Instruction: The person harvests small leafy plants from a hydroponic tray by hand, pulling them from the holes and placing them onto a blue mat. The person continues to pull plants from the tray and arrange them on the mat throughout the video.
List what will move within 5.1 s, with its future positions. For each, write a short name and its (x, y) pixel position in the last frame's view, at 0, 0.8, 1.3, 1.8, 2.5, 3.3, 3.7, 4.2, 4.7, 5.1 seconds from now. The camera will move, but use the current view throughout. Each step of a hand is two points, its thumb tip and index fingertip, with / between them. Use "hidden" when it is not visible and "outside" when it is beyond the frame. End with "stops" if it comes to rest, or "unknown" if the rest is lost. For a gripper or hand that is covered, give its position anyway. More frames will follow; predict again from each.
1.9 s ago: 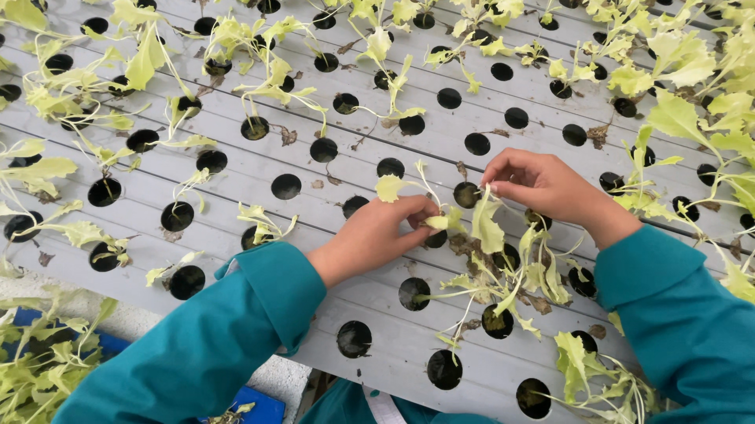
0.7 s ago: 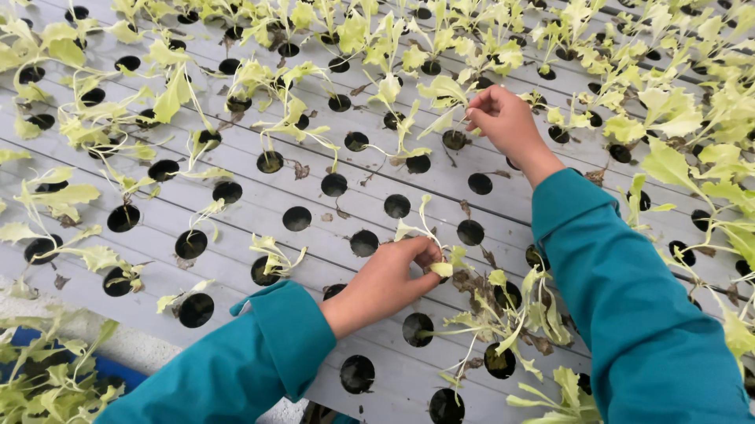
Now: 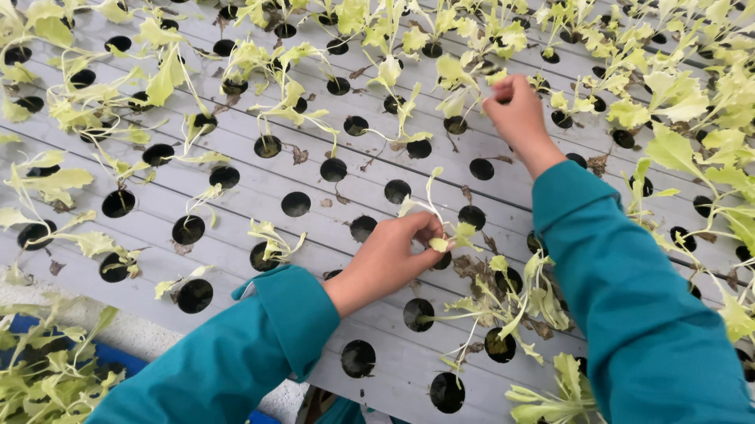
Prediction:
small thin-stemmed lettuce seedling: (436, 218) (477, 181) (451, 108) (434, 112) (431, 138) (420, 134) stops
drooping lettuce seedling: (540, 289) (540, 289) (540, 289) (540, 289) (540, 289) (550, 280) (572, 248) (614, 221) (451, 162) (344, 162)
left hand: (444, 256)/(441, 250) (498, 216)/(486, 216) (456, 126)/(446, 129) (434, 130)/(428, 135) (424, 159)/(430, 149) (480, 312)/(484, 293) (458, 386)/(460, 349) outside/(388, 418) outside/(288, 423) outside
right hand: (488, 108)/(493, 99) (533, 200)/(522, 198) (578, 219)/(564, 219) (584, 224)/(568, 226) (583, 236)/(568, 234) (561, 263)/(542, 248) (567, 246)/(551, 241) (584, 216)/(575, 211) (445, 164)/(437, 165) (351, 146)/(346, 155)

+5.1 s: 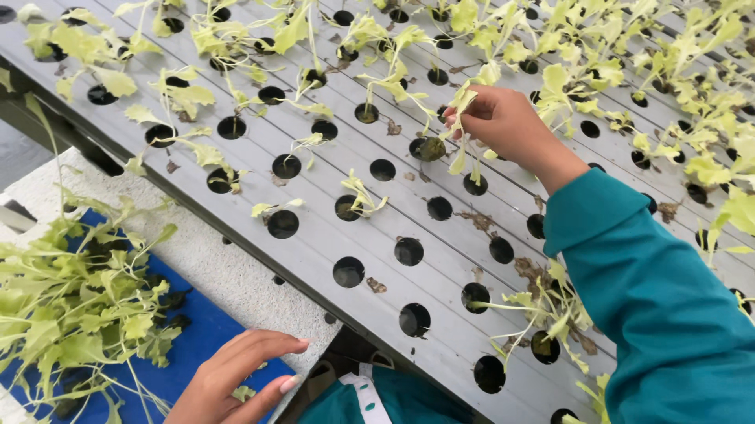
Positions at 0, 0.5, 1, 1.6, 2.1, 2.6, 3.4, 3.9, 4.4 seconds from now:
drooping lettuce seedling: (460, 132) (441, 120) (393, 136) stops
broad-leaved lettuce seedling: (559, 316) (559, 316) (559, 316) (559, 316) (559, 316) (603, 307) (628, 328) (621, 362) (613, 351)
spindly lettuce seedling: (520, 309) (520, 309) (520, 309) (520, 309) (520, 309) (520, 309) (564, 276) (613, 285) (561, 211)
left hand: (295, 381)/(309, 350) (290, 377)/(304, 348) (288, 378)/(302, 350) (313, 370)/(329, 348) (349, 367)/(367, 347) (520, 353)/(527, 313) (578, 269)/(574, 268) (645, 268)/(625, 281) (589, 192)/(574, 191)
right hand: (462, 123)/(452, 130) (454, 114)/(454, 121) (449, 132)/(443, 127) (646, 244)/(624, 223) (576, 340)/(577, 312) (575, 318)/(575, 317) (590, 340)/(591, 319) (595, 372)/(595, 365) (588, 364)/(578, 336)

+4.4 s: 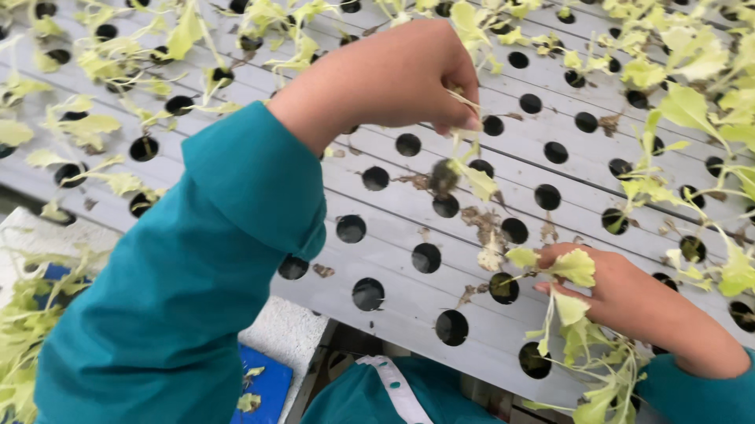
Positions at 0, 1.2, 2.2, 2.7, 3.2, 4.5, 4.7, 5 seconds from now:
broad-leaved lettuce seedling: (560, 277) (561, 262) (556, 268) (583, 270) (478, 123) (420, 97) (409, 113) (379, 135)
spindly lettuce seedling: (462, 153) (309, 126) (313, 169) (302, 181) stops
left hand: (481, 126)/(470, 129) (306, 87)/(286, 104) (311, 182)/(308, 153) (336, 258)/(324, 175) (290, 388)/(294, 308) (262, 399)/(272, 358) (270, 390)/(282, 349) (277, 376)/(288, 338)
right hand: (541, 295)/(531, 270) (547, 281)/(541, 264) (537, 282)/(536, 279) (564, 291)/(561, 273) (448, 154)/(463, 156) (410, 121)/(412, 123) (407, 137)/(402, 109) (447, 151)/(427, 105)

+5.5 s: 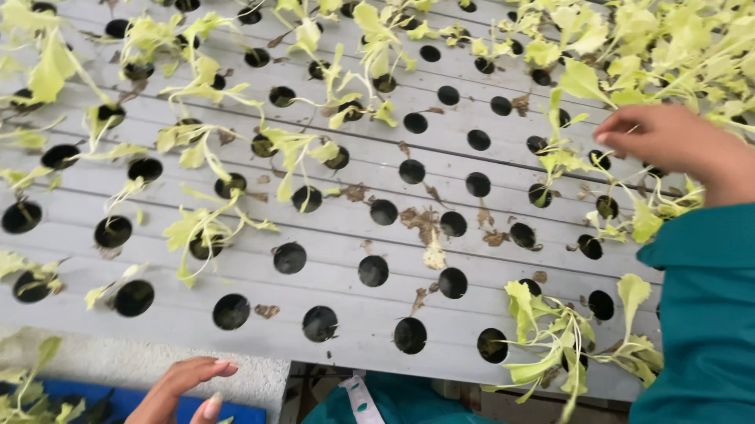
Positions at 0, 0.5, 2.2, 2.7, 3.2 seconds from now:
small lettuce seedling: (557, 159) (551, 147) (430, 18) (427, 24) (433, 21)
left hand: (214, 398)/(228, 370) (225, 389)/(242, 345) unknown
right hand: (598, 141)/(600, 142) (549, 161)/(555, 144) (433, 51)/(440, 41) (441, 58)/(440, 47) (470, 51)/(464, 47)

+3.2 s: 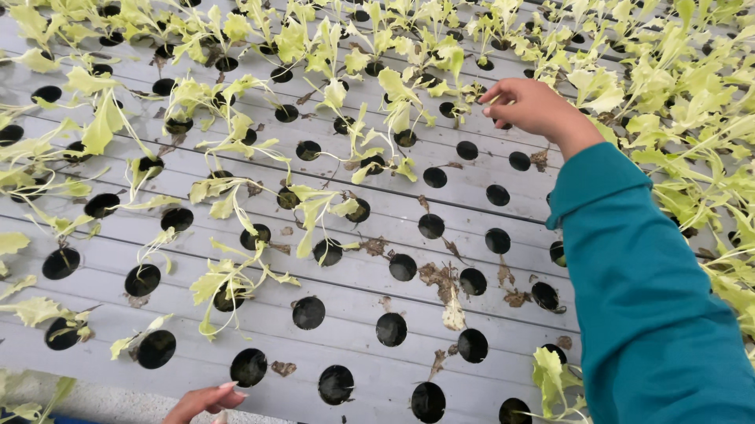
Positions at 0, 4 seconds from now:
left hand: outside/(235, 389) outside
right hand: (489, 115)/(483, 110) (324, 101)/(328, 75)

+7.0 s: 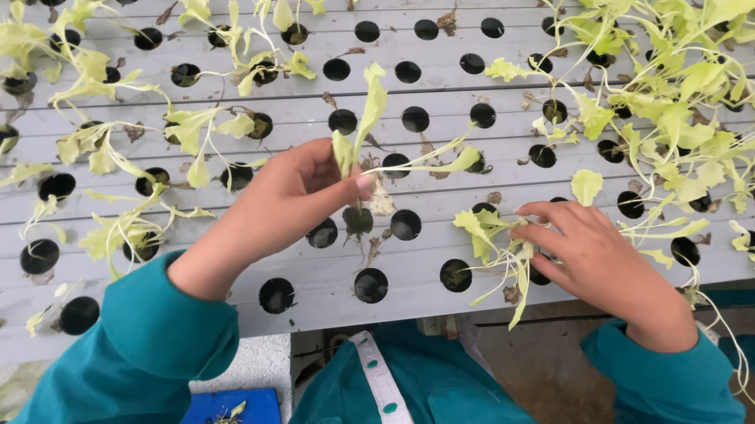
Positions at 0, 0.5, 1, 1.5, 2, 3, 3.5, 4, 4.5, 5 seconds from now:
long-stemmed large-leaved lettuce seedling: (373, 159) (334, 184) (271, 202) (177, 205) (52, 290) outside outside outside outside outside
left hand: (370, 187)/(370, 188) (318, 222)/(316, 224) (236, 249)/(261, 239) (180, 303)/(170, 292) (64, 401)/(61, 392) outside outside outside outside outside
right hand: (535, 264)/(515, 240) (439, 255)/(416, 208) (268, 222)/(253, 210) (180, 249)/(195, 233) (62, 341)/(85, 313) outside outside outside outside outside

